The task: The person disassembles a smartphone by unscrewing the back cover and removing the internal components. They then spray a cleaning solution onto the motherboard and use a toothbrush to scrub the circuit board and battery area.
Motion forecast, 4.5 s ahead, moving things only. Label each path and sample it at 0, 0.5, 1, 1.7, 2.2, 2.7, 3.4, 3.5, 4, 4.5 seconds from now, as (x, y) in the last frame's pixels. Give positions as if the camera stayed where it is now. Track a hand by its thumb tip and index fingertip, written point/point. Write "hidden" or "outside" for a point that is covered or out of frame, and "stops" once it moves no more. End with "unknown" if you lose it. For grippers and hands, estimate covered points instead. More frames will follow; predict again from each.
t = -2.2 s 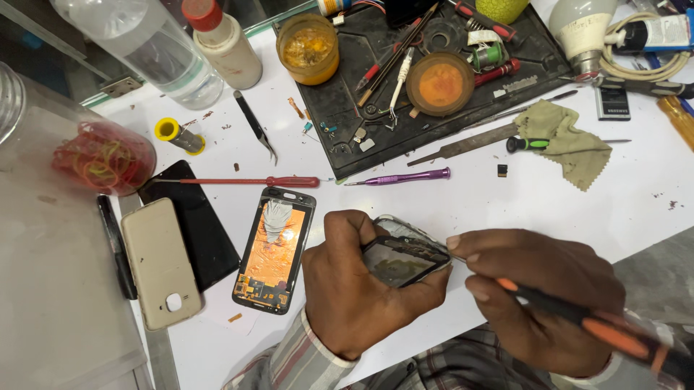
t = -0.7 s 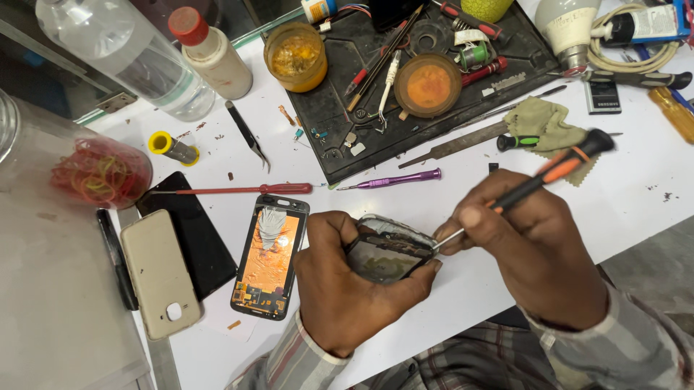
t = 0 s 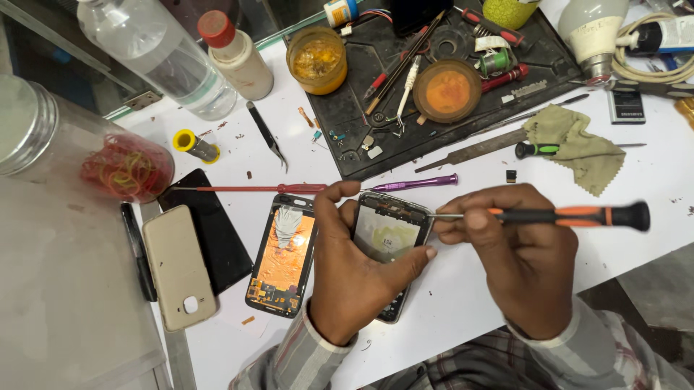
black and orange screwdriver: (539, 217) (510, 224) (509, 201) (482, 314) (486, 188) (509, 304) (472, 320) (468, 318) (480, 268) (471, 202)
phone chassis with blue motherboard: (385, 249) (391, 265) (387, 277) (385, 269) (388, 270) (381, 264) (375, 259) (373, 258) (380, 259) (382, 261)
silver phone midframe: (388, 245) (392, 261) (388, 275) (387, 266) (390, 264) (384, 258) (377, 255) (375, 254) (383, 254) (386, 255)
left hand: (428, 252)/(360, 191) (364, 204)/(376, 228) (364, 221)/(363, 236) (355, 213)/(348, 234) (359, 216)/(357, 238) (335, 210)/(346, 219) (326, 212)/(335, 228) (324, 215)/(337, 224) (337, 216)/(344, 235) (338, 208)/(348, 211)
right hand: (475, 212)/(467, 204) (449, 221)/(446, 204) (454, 213)/(442, 206) (422, 265)/(437, 247) (446, 197)/(436, 204) (440, 268)/(441, 250) (409, 274)/(420, 257) (409, 276)/(420, 258) (418, 251)/(419, 238) (447, 206)/(432, 216)

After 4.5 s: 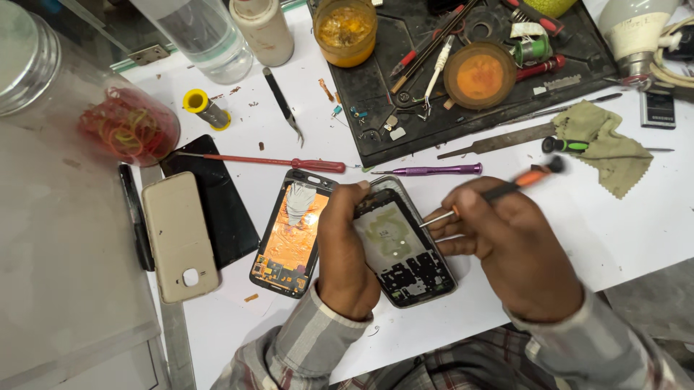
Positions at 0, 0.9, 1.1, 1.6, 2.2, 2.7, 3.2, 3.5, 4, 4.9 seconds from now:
black and orange screwdriver: (497, 193) (530, 255) (509, 205) (524, 299) (512, 257) (536, 257) (525, 222) (513, 289) (514, 235) (496, 212)
phone chassis with blue motherboard: (399, 247) (393, 242) (395, 244) (382, 235) (384, 232) (384, 234) (387, 236) (385, 233) (385, 234) (388, 220)
silver phone midframe: (403, 241) (398, 235) (399, 236) (387, 230) (388, 227) (388, 229) (391, 230) (388, 229) (389, 228) (391, 217)
left hand: (357, 188)/(367, 193) (343, 188)/(357, 192) (347, 190)/(361, 195) (328, 185)/(343, 185) (333, 181)/(349, 182) (332, 179)/(343, 187) (335, 184)/(343, 193) (328, 183)/(341, 184) (334, 184)/(349, 191) (424, 185)/(360, 163)
right hand: (471, 195)/(452, 205) (468, 246)/(467, 239) (477, 209)/(462, 223) (461, 271)/(467, 255) (457, 245)/(456, 235) (479, 246)/(477, 233) (478, 229)/(467, 232) (453, 264)/(457, 250) (458, 236)/(453, 234) (451, 219)/(443, 219)

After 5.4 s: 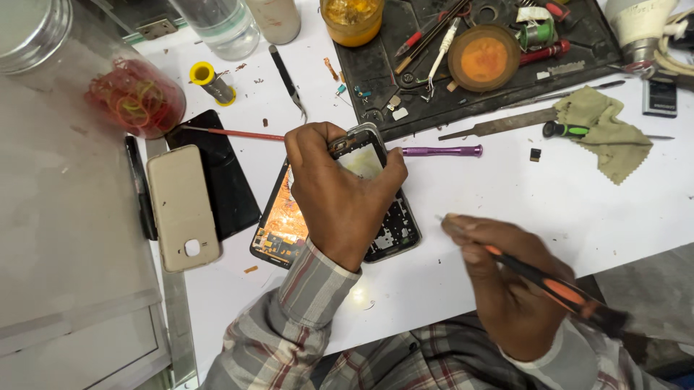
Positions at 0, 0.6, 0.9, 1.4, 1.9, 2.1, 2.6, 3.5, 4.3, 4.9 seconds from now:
black and orange screwdriver: (527, 272) (462, 291) (467, 264) (500, 215) (501, 169) (472, 175) (459, 166) (448, 149) (436, 147) (436, 147)
phone chassis with blue motherboard: (374, 195) (374, 195) (373, 193) (375, 199) (343, 194) (346, 188) (310, 214) (256, 215) (245, 214) (198, 213)
left hand: (395, 153)/(338, 138) (396, 152)/(343, 135) (392, 150)/(339, 130) (389, 155)/(337, 135) (351, 143)/(311, 122) (299, 140)/(288, 124) (247, 143)/(257, 139) (130, 147)/(177, 151) (112, 151)/(157, 151) (32, 176)/(84, 173)
right hand: (467, 244)/(469, 226) (426, 259)/(430, 236) (427, 242)/(431, 226) (462, 207)/(446, 210) (476, 179)/(474, 203) (437, 204)/(471, 208) (427, 201)/(451, 193) (430, 180)/(453, 165) (381, 233)/(375, 219) (363, 217)/(362, 206)

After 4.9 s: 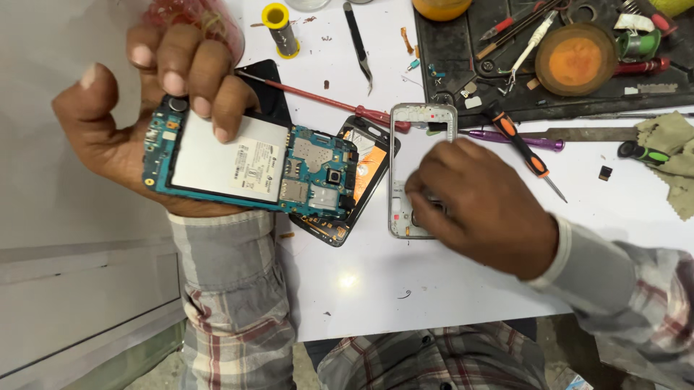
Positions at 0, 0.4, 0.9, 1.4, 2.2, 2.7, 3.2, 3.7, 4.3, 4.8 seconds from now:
phone chassis with blue motherboard: (252, 166) (225, 179) (204, 196) (267, 185) (519, 158) (504, 169) (492, 175) (459, 166) (480, 207) (457, 158)
silver phone midframe: (423, 171) (423, 171) (423, 171) (423, 171) (418, 171) (369, 52) (383, 51) (391, 51) stops
left hand: (92, 88)/(146, 98) (12, 99)/(94, 92) outside/(71, 90) (108, 101)/(160, 96) (395, 149)/(374, 162) (326, 57)/(330, 83) (357, 38)/(336, 77) (419, 146)/(421, 135) (449, 218)/(447, 199) (459, 187)/(459, 149)
right hand: (419, 204)/(420, 192) (388, 121)/(393, 111) (314, 115)/(319, 112) (417, 107)/(393, 120) (593, 171)/(562, 179) (577, 185)/(547, 188) (565, 188)/(535, 193) (527, 139)/(499, 134) (525, 172)/(509, 157) (516, 178)/(488, 166)

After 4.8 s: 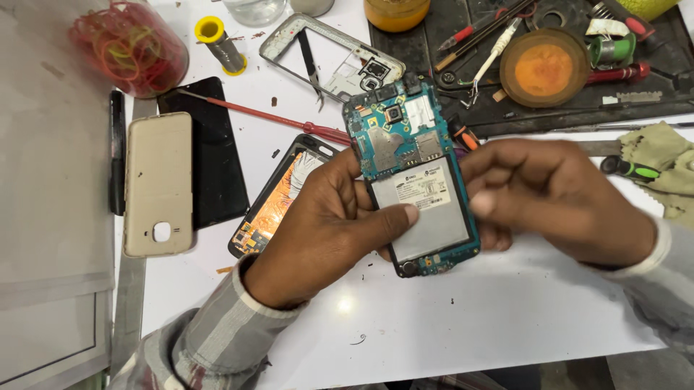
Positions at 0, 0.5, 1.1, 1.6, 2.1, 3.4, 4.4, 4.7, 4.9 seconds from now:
phone chassis with blue motherboard: (412, 179) (427, 197) (434, 192) (436, 189) (432, 187) (427, 181) (430, 181) (427, 181) (433, 168)
left hand: (411, 212)/(413, 168) (398, 209)/(374, 112) (410, 215)/(381, 112) (411, 204)/(379, 106) (411, 217)/(358, 87) (341, 210)/(358, 76) (357, 180)/(362, 94) (342, 192)/(360, 94) (328, 152)/(353, 96)
right hand: (480, 200)/(452, 186) (476, 222)/(464, 198) (480, 222)/(473, 188) (499, 227)/(451, 198) (490, 262)/(458, 202) (449, 262)/(468, 167) (453, 249)/(473, 161) (455, 253)/(469, 167) (491, 217)/(454, 167)

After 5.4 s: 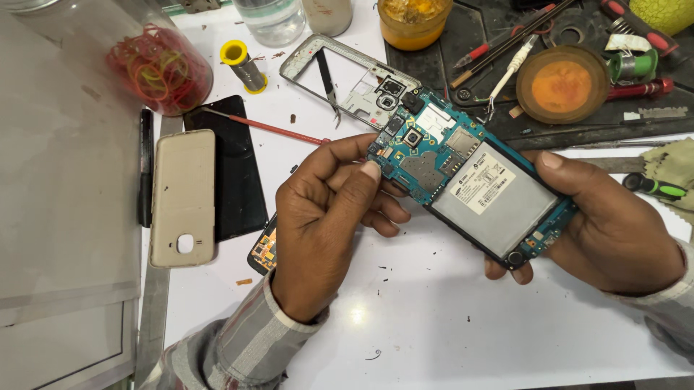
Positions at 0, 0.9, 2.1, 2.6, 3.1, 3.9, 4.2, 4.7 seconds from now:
phone chassis with blue motherboard: (472, 177) (466, 262) (467, 297) (466, 300) (458, 268) (440, 206) (429, 191) (457, 138)
left hand: (368, 168)/(382, 142) (399, 209)/(421, 190) (416, 233)/(441, 217) (416, 236)/(440, 220) (431, 234)/(444, 226) (392, 186)/(404, 186) (382, 176)/(391, 179) (437, 257)/(441, 206)
right hand: (548, 159)/(474, 189) (517, 206)/(487, 206) (507, 216)/(486, 220) (501, 219)/(491, 225) (518, 190)/(484, 194) (502, 241)/(468, 228) (501, 246)/(468, 223) (500, 224)/(475, 207)

